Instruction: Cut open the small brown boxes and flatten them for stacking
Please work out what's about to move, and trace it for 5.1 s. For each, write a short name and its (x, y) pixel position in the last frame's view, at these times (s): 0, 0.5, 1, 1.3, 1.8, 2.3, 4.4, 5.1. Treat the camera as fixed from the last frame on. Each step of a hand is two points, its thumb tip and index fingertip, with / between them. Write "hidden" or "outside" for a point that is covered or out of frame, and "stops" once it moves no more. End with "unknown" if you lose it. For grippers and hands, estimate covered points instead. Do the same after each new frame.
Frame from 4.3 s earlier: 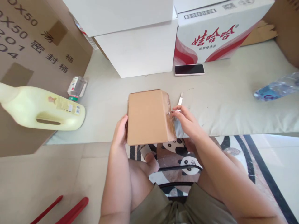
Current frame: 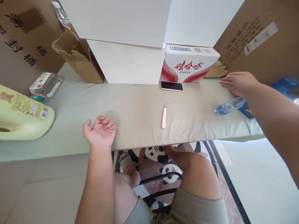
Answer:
small brown cardboard box: (81, 60) (81, 60) (85, 68) (82, 78) (125, 119) (139, 121) (143, 115) (135, 124)
left hand: (88, 120)/(99, 120) (78, 124)/(85, 128) (75, 124)/(77, 136) (64, 128)/(69, 138) (57, 132)/(85, 119) (104, 119)/(104, 124) (133, 126)/(131, 125) (118, 119)/(111, 109)
right hand: (226, 76)/(225, 77) (141, 87)/(139, 83) (83, 74)/(79, 68) (81, 82)/(75, 79) (153, 123)/(153, 120) (161, 124)/(168, 106) (155, 129)/(152, 112) (160, 119)/(154, 114)

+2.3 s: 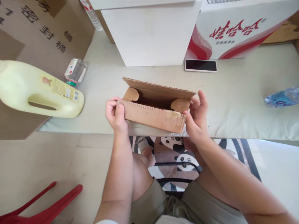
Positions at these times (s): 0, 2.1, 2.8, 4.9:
small brown cardboard box: (156, 107) (161, 101) (152, 110) hidden
white utility knife: (186, 103) (186, 103) (186, 103) (213, 121)
left hand: (119, 103)/(120, 108) (149, 112)/(148, 111) (133, 103)/(126, 92) unknown
right hand: (183, 112)/(196, 90) (175, 118)/(173, 96) (181, 106)/(174, 99) (198, 119)/(192, 122)

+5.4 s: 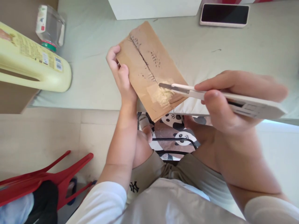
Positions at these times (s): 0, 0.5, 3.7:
small brown cardboard box: hidden (151, 70) (155, 60)
white utility knife: (227, 101) (213, 102) hidden
right hand: (205, 90)/(195, 97) (196, 94)/(190, 100) (188, 81)/(180, 67)

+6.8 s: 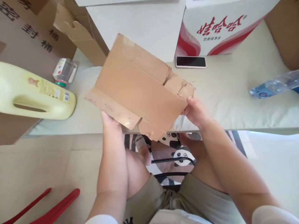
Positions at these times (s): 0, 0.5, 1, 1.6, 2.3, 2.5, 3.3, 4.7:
small brown cardboard box: (140, 90) (287, 31) outside hidden hidden hidden hidden hidden
small brown cardboard box: (83, 37) (83, 37) (83, 37) (83, 37) (105, 35) (84, 64) (155, 97) (140, 90)
left hand: (95, 93)/(113, 94) (100, 96)/(109, 96) (103, 95)/(111, 96) (93, 104)/(98, 104) (76, 108)/(86, 107) (79, 111)/(90, 108) (107, 98)/(117, 90) (101, 97)/(106, 94)
right hand: (184, 97)/(180, 99) outside unknown

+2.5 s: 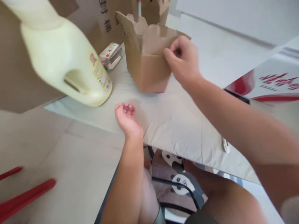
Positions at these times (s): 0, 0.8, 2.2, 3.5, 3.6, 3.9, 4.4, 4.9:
small brown cardboard box: (150, 57) (214, 121) (196, 106) (201, 133) (201, 133) (195, 131) (197, 131) (208, 137)
white utility knife: (226, 145) (226, 145) (226, 145) (226, 145) (226, 145) (226, 145) (247, 130) outside
left hand: (130, 104)/(137, 104) (207, 117)/(201, 105) (169, 103)/(173, 101) (211, 123)/(200, 103) (212, 124)/(200, 103) (210, 121)/(196, 105) (212, 120)/(198, 106) (219, 122)/(205, 109)

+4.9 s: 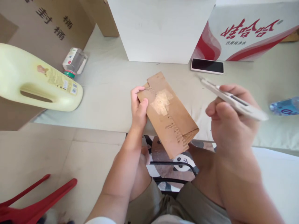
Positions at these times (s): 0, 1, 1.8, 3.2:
white utility knife: (234, 100) (195, 111) (213, 111) (204, 114)
right hand: (227, 102)/(216, 92) (193, 107)/(182, 107) (209, 106)/(196, 105) (197, 111)/(187, 111)

